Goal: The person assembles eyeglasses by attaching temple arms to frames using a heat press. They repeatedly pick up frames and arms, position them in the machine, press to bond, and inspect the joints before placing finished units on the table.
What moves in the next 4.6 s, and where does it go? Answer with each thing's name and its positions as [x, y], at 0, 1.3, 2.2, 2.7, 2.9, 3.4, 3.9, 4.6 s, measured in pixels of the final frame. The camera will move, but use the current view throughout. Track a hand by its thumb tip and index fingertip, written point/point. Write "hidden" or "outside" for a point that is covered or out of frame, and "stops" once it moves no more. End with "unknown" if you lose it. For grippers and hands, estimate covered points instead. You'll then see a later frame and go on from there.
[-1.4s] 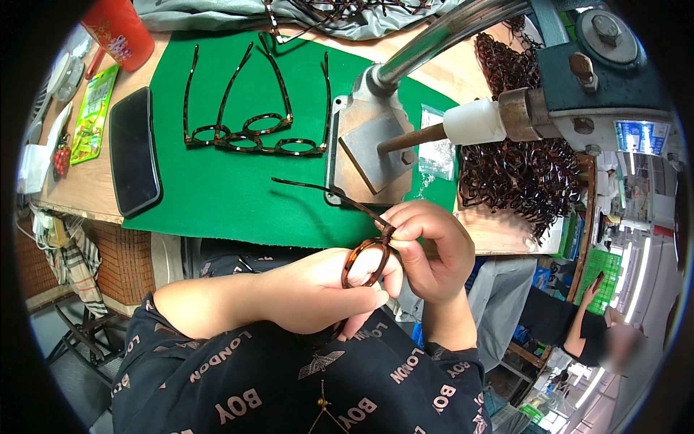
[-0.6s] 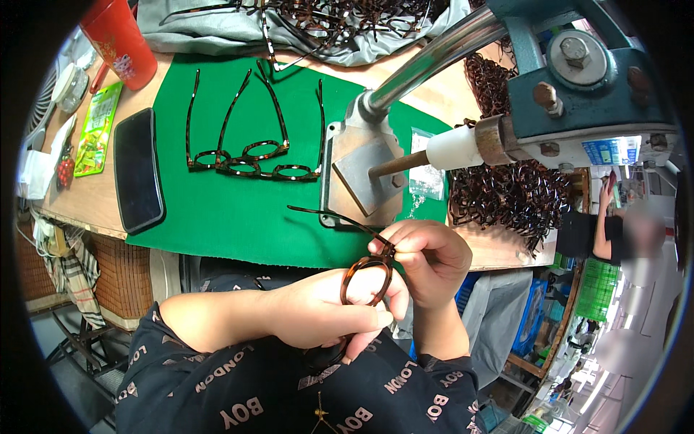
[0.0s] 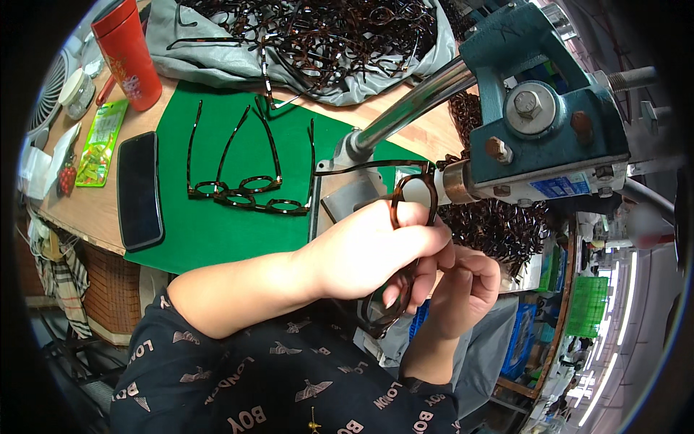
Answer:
tortoiseshell round eyeglass frame: [403, 241] [433, 241] [299, 249] [313, 284] [389, 245] [427, 235] [425, 246] [284, 283]
left hand: [443, 231]/[439, 267] [464, 212]/[476, 248] [350, 263]/[308, 270] [361, 306]/[343, 334] [428, 232]/[424, 271] [464, 204]/[472, 246] [461, 209]/[474, 252] [336, 297]/[307, 300]

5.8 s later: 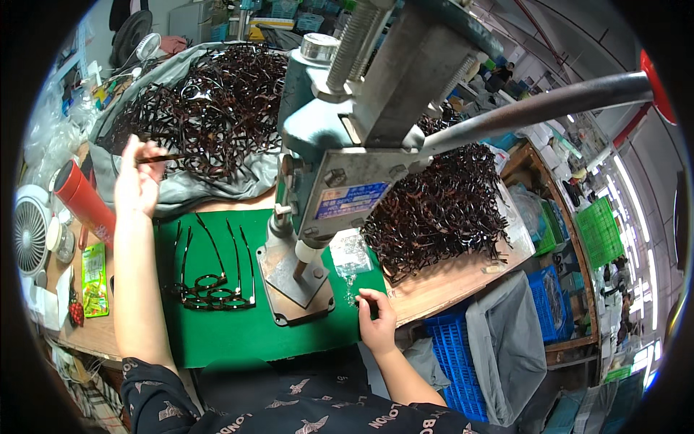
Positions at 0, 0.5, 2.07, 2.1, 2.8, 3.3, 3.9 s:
tortoiseshell round eyeglass frame: [155, 159] [147, 272] [243, 279] [244, 279] [282, 278] stops
left hand: [131, 137]/[140, 145] [106, 260]/[137, 197] [272, 352]/[227, 272] [273, 351]/[228, 271] [300, 347]/[285, 278] [304, 344]/[283, 272] [308, 341]/[283, 268]
right hand: [363, 301]/[363, 292] [371, 313]/[373, 309] [369, 316]/[370, 312] [368, 316]/[370, 312] [304, 338]/[310, 333] [308, 334]/[310, 328] [311, 329]/[310, 324]

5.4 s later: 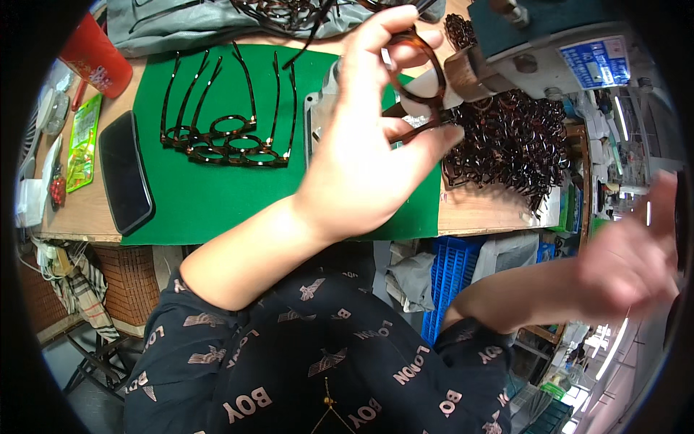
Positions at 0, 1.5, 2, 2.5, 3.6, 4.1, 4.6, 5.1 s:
tortoiseshell round eyeglass frame: [390, 33] [340, 266] [342, 274] [345, 275] [357, 244] [426, 144] [456, 156] [409, 145]
left hand: [444, 133]/[405, 13] [381, 276]/[388, 274] [385, 280]/[384, 283] [387, 282]/[389, 286] [413, 247]/[418, 255] [480, 124]/[481, 186] [487, 120]/[491, 181] [473, 130]/[462, 186]

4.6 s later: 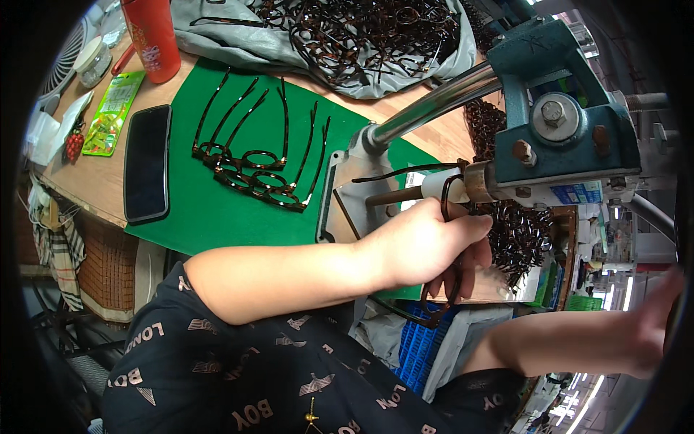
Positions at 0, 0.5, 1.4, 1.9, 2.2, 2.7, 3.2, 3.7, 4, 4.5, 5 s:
tortoiseshell round eyeglass frame: [450, 241] [421, 227] [240, 162] stops
tortoiseshell round eyeglass frame: hidden hidden [291, 59] [284, 70] [271, 90] [337, 166] [359, 185] [386, 212] [384, 207] stops
left hand: [479, 207]/[472, 256] [466, 216]/[449, 259] [328, 76]/[314, 69] outside [263, 147]/[287, 65] [320, 261]/[300, 134] [334, 300]/[334, 167] [360, 306]/[383, 204] [362, 291]/[385, 199] [360, 284]/[385, 199] [369, 294]/[385, 198]

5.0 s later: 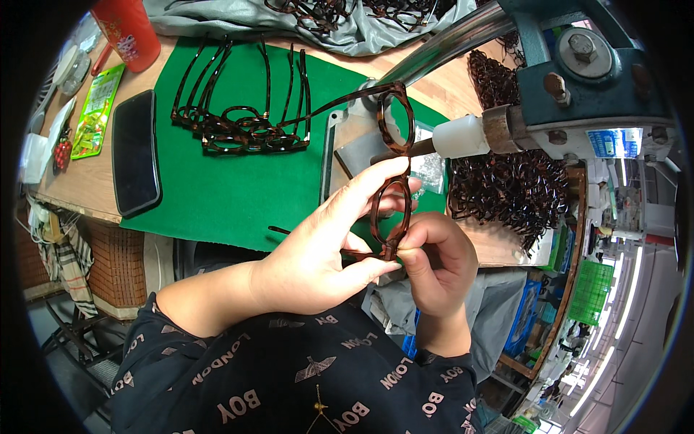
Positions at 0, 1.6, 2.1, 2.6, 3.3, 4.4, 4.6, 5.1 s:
tortoiseshell round eyeglass frame: [399, 168] [434, 77] [449, 73] [449, 76] [435, 112] stops
left hand: [386, 267]/[402, 157] [462, 181]/[441, 70] [475, 173]/[449, 66] [463, 185]/[443, 66] [445, 239]/[431, 102] [439, 238]/[429, 102] stops

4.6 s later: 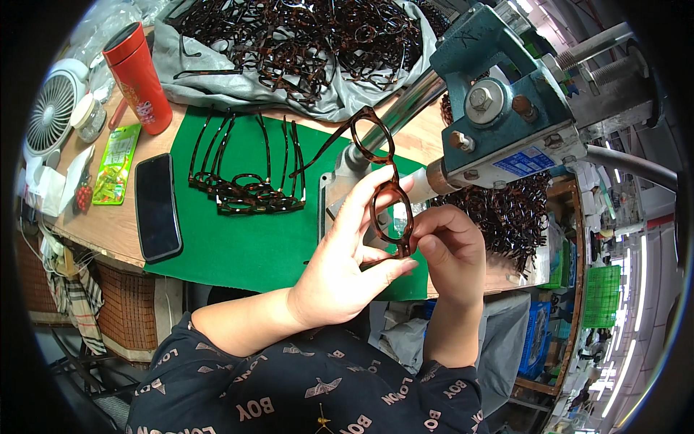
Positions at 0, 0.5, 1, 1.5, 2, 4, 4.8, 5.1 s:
tortoiseshell round eyeglass frame: [390, 174] [390, 174] [389, 174] [387, 173] [389, 169] [349, 172] [338, 162] [331, 164]
left hand: [408, 265]/[387, 165] [407, 264]/[387, 164] [406, 262]/[385, 166] [405, 262]/[384, 166] [405, 258]/[384, 162] [380, 244]/[348, 153] [370, 246]/[330, 150] [341, 202]/[329, 128]
right hand: [419, 241]/[419, 230] [408, 251]/[410, 239] [409, 246]/[412, 239] [406, 244]/[408, 236] [411, 241]/[410, 234] [386, 250]/[365, 230] [410, 251]/[392, 234] [509, 321]/[507, 316]

